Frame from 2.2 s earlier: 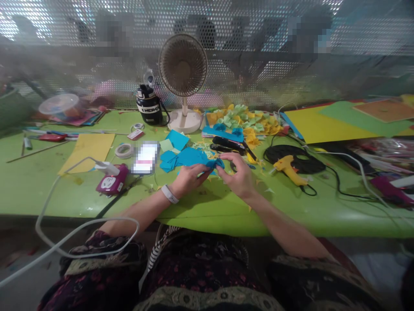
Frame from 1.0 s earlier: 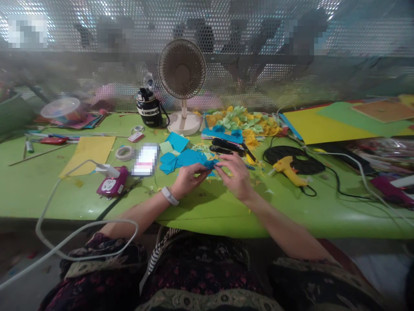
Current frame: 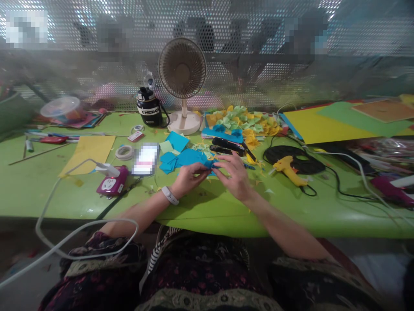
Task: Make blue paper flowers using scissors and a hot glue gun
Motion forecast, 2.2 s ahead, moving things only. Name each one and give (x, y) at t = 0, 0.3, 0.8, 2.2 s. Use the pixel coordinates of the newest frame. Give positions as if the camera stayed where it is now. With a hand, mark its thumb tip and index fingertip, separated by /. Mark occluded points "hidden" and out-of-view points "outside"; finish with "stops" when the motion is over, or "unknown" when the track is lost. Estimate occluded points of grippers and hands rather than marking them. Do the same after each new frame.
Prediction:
blue paper flower: (210, 164) (209, 164) (211, 160) (226, 143)
left hand: (210, 173)/(208, 173) (210, 173)/(208, 173) (207, 169)/(205, 167) (198, 161)/(204, 159)
right hand: (214, 169)/(213, 166) (214, 168)/(212, 167) (217, 168)/(216, 161) (231, 150)/(231, 152)

